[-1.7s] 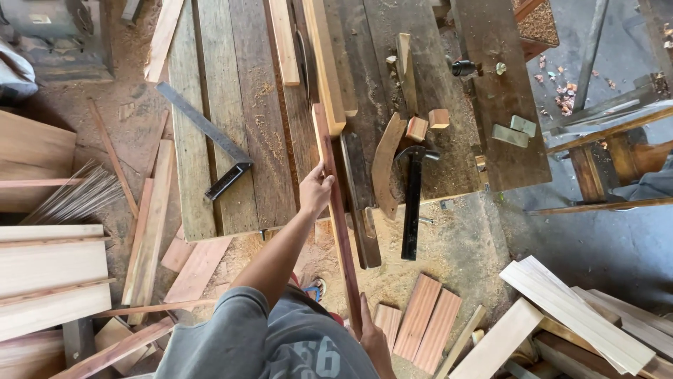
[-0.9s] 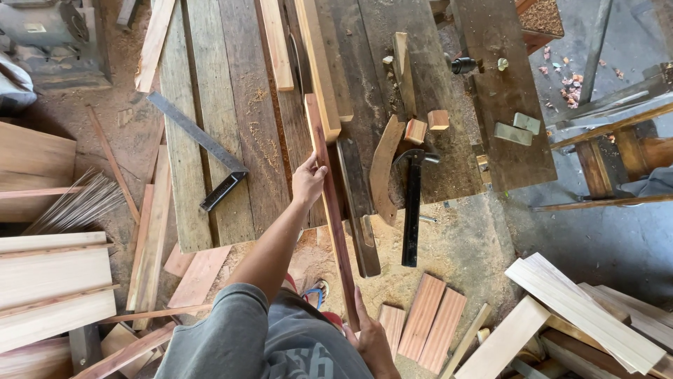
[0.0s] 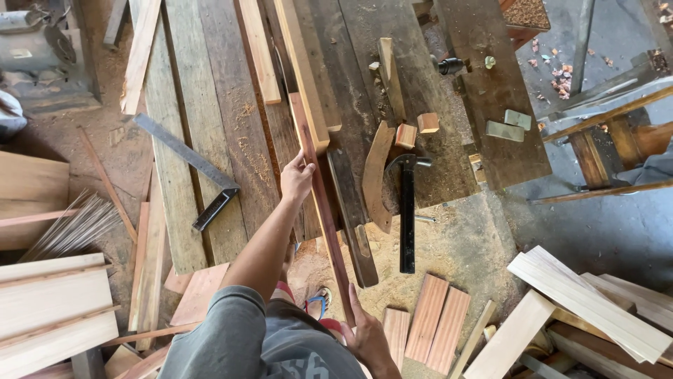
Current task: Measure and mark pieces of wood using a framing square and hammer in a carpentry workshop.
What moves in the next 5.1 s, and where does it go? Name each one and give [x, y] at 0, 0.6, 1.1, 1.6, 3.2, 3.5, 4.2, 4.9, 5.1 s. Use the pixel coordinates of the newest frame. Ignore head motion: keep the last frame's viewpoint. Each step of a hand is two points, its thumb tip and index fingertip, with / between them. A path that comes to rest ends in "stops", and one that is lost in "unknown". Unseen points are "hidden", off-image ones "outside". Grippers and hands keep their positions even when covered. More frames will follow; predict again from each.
long reddish wooden board: [322, 205] [318, 195] [312, 188] [300, 145] [357, 280] [401, 302] [206, 217] [203, 208] [201, 198]
steel framing square with black handle: [197, 161] [197, 161] [197, 161] [197, 161] [197, 161] [197, 161] [235, 184] [284, 207] [252, 189]
left hand: [314, 165]/[302, 149] [309, 158]/[299, 142] [311, 196]/[302, 179] [300, 152]/[291, 137] [290, 229]/[303, 195] [264, 278]/[263, 257] [195, 239]/[230, 240] [190, 221]/[227, 218] [186, 208]/[226, 204]
right hand: [339, 323]/[356, 281] [344, 325]/[351, 289] [339, 312]/[337, 288] [328, 263]/[325, 239] outside/[421, 347] unknown

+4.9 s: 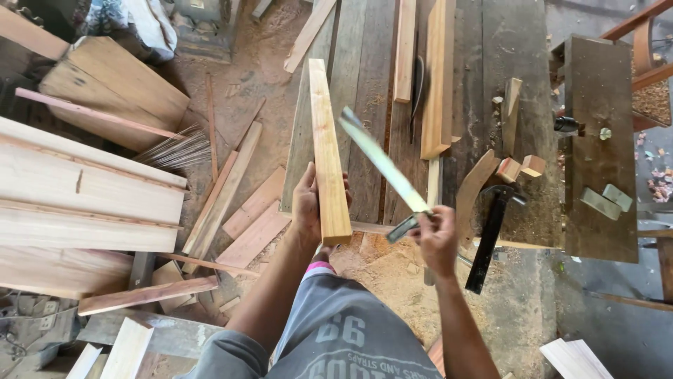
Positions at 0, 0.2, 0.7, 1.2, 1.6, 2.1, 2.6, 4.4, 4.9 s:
long reddish wooden board: [328, 156] [334, 143] [337, 113] [332, 112] [329, 117] [299, 151] [300, 133] [313, 134] [313, 134]
steel framing square with black handle: [397, 181] [410, 141] [292, 109] [282, 149] [274, 156] [369, 197] [353, 160] stops
black claw hammer: [489, 236] [489, 236] [489, 236] [489, 236] [489, 236] [489, 236] [489, 236] [487, 4] outside
left hand: [314, 162]/[343, 172] [319, 149]/[351, 158] [324, 108]/[343, 100] [313, 121]/[350, 113] [308, 128]/[348, 123] [297, 191]/[285, 192] [296, 185]/[285, 170] unknown
right hand: [422, 215]/[425, 210] [444, 200]/[450, 182] [395, 137]/[387, 113] [375, 159]/[365, 137] [366, 173]/[357, 155] [387, 231]/[388, 220] [438, 223]/[445, 213] [476, 30]/[481, 24] [488, 24]/outside

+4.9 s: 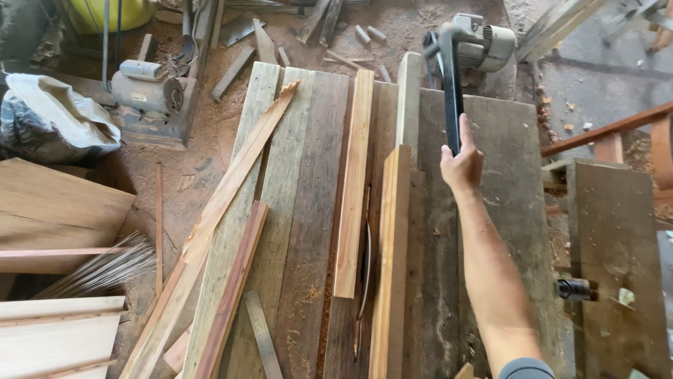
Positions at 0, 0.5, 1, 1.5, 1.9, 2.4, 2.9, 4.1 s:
steel framing square with black handle: [263, 337] [263, 337] [263, 337] [263, 337] [263, 337] [289, 375] [336, 308] [279, 351]
black claw hammer: [452, 84] [479, 279] outside outside outside outside outside outside
right hand: [445, 147]/[468, 115] [466, 335]/[502, 311] outside outside outside outside outside outside

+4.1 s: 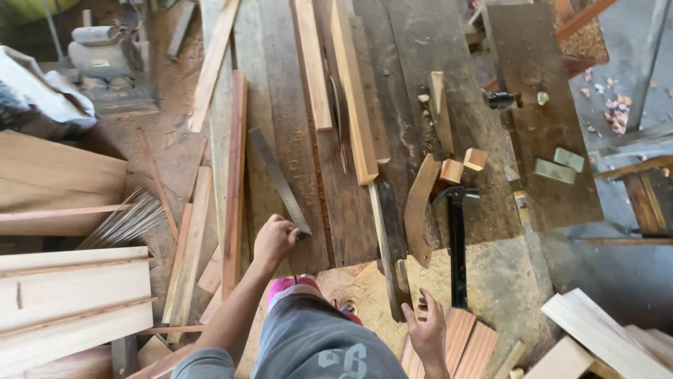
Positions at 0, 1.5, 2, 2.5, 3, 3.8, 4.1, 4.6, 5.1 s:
long reddish wooden board: [234, 187] [372, 277] [368, 266] [365, 257] [364, 252] [365, 245] [365, 244] [362, 239] [362, 236]
left hand: [294, 227]/[291, 221] [353, 267]/[368, 262] [364, 222]/[351, 200] [359, 210]/[350, 190] [360, 203]/[346, 185] [360, 199]/[346, 178] [360, 197]/[346, 177] stops
right hand: [405, 305]/[422, 289] outside/[400, 351] outside/[398, 350] outside/[393, 347] outside/[390, 338] [382, 378]/[390, 337] [381, 373]/[384, 340] [381, 370]/[383, 339] [380, 368]/[381, 336]

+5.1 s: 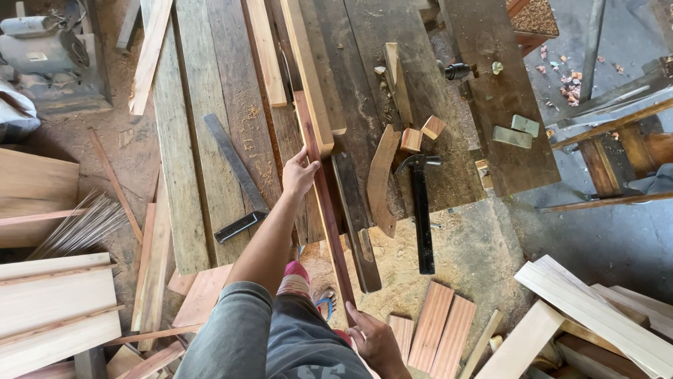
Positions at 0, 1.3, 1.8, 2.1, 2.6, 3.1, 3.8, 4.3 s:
long reddish wooden board: [325, 205] [322, 197] [319, 187] [318, 179] [315, 173] [325, 214] [411, 314] [248, 213]
left hand: [318, 163]/[305, 144] [322, 187]/[308, 168] [316, 178]/[303, 161] [317, 172]/[306, 153] [314, 161]/[302, 142] [324, 205]/[310, 184] [339, 285]/[356, 244] [232, 301]/[221, 286]
right hand: [348, 330]/[348, 299] [347, 318]/[344, 295] [343, 309]/[341, 289] [341, 303]/[340, 280] [334, 287]/[339, 256] [346, 330]/[356, 308] [498, 370]/[492, 356] [310, 213]/[314, 233]

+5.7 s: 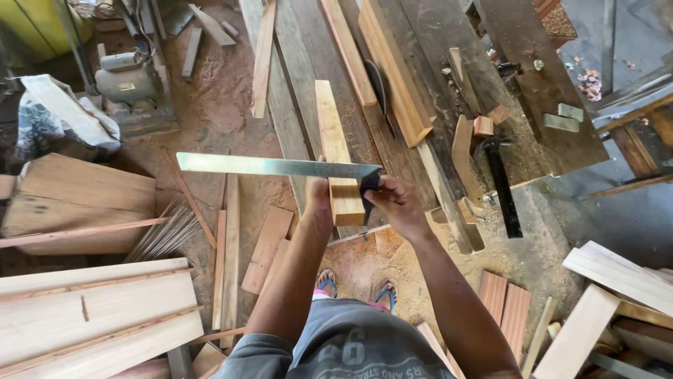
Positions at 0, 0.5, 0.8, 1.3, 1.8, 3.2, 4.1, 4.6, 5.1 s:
long reddish wooden board: [336, 153] [337, 148] [338, 142] [337, 142] [277, 146] [415, 219] [407, 213] [407, 207] [403, 196]
steel framing square with black handle: [297, 167] [294, 163] [289, 169] [291, 171] [386, 157] [360, 172] stops
left hand: [323, 160]/[341, 160] [321, 149]/[341, 148] [320, 139]/[340, 138] [320, 139]/[341, 141] [294, 185]/[282, 165] [412, 191]/[407, 168] [402, 184]/[386, 171] [399, 176]/[384, 163] [396, 168]/[382, 156]
right hand: [372, 194]/[370, 185] [364, 187]/[360, 181] [368, 193]/[366, 190] [367, 199]/[366, 197] [395, 213]/[393, 210] [449, 310]/[452, 288] [446, 328]/[439, 294] [444, 318]/[437, 290] [441, 305]/[435, 282]

